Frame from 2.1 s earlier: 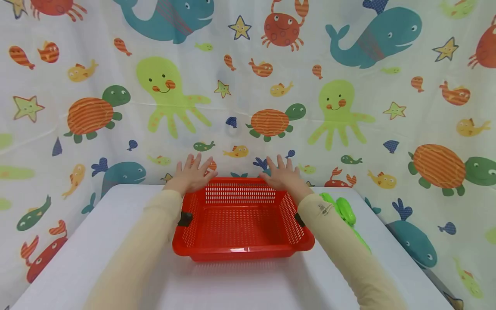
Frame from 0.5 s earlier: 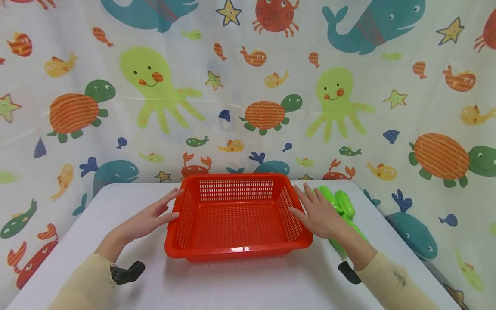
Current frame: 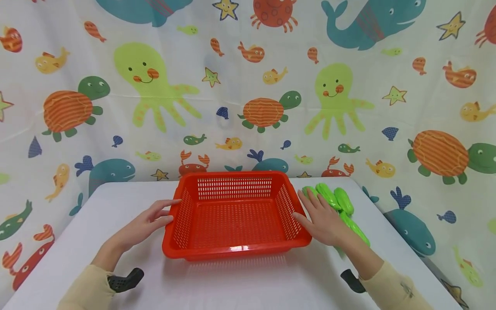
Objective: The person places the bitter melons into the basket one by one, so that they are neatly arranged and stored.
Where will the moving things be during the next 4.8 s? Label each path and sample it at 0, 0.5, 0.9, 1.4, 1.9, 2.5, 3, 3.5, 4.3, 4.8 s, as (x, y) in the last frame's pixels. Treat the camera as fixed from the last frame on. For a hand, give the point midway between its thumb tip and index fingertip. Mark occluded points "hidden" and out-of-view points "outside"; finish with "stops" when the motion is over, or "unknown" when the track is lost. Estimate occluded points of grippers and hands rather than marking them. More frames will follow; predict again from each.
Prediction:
green bitter melon: (357, 231) (357, 231) (357, 231) (357, 231) (357, 231) (351, 231) (351, 215) (319, 193) (268, 178) (250, 181)
right hand: (293, 204) (305, 210) (320, 212) (340, 219) (344, 227) (345, 231) (346, 216) (315, 195) (259, 181) (240, 183)

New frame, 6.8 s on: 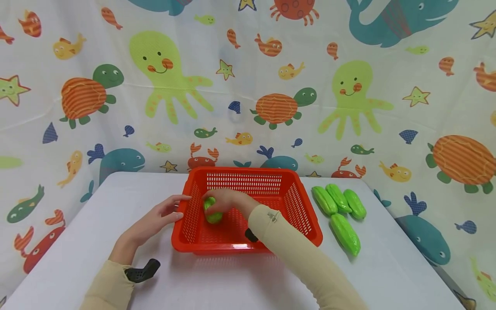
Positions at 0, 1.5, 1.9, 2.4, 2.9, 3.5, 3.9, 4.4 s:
right hand: (199, 209) (198, 204) (209, 192) (236, 179) (267, 178) (300, 185) (316, 196) (329, 214)

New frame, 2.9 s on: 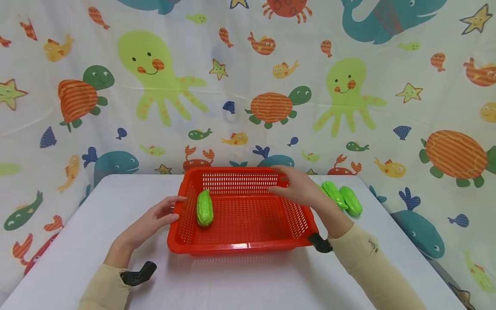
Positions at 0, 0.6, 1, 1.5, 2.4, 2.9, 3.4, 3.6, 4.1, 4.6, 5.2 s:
green bitter melon: (344, 232) (344, 232) (344, 232) (344, 232) (340, 229) (339, 231) (335, 214) (332, 209) (321, 201) (312, 195) (297, 191)
right hand: (266, 179) (300, 186) (316, 196) (329, 213) (330, 226) (328, 227) (325, 209) (324, 204) (314, 195) (304, 190) (287, 186)

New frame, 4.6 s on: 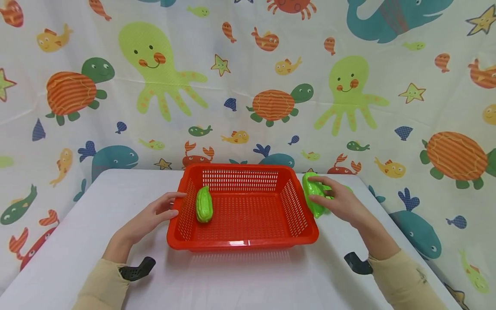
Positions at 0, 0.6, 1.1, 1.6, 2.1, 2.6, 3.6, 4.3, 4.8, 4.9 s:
green bitter melon: (313, 195) (298, 190) (287, 191) (276, 190) (268, 185) (262, 181) (246, 182) (231, 193) (224, 198) (223, 199)
right hand: (305, 189) (288, 185) (276, 185) (265, 185) (256, 181) (250, 175) (234, 179) (218, 190) (211, 196) (210, 196)

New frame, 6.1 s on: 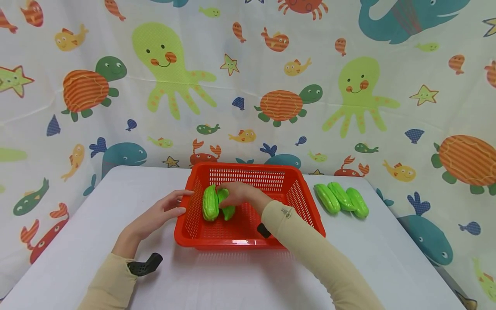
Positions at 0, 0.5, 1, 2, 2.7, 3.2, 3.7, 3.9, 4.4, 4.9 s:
right hand: (212, 199) (213, 198) (213, 196) (228, 175) (247, 171) (273, 162) (297, 157) (303, 159) (317, 166) (332, 174)

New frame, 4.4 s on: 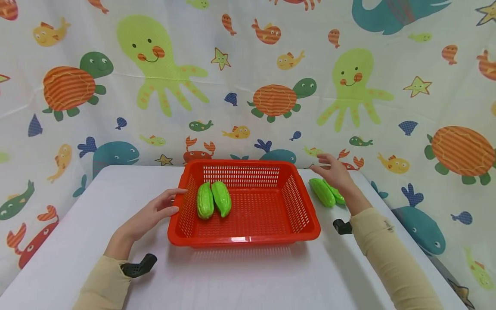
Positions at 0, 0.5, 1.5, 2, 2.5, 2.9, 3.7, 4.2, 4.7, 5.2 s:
green bitter melon: (352, 197) (352, 197) (352, 197) (350, 194) (350, 194) (348, 195) (343, 178) (323, 169) (303, 165) (289, 163)
right hand: (311, 161) (327, 169) (342, 182) (346, 188) (344, 190) (343, 192) (339, 172) (320, 163) (300, 160) (287, 158)

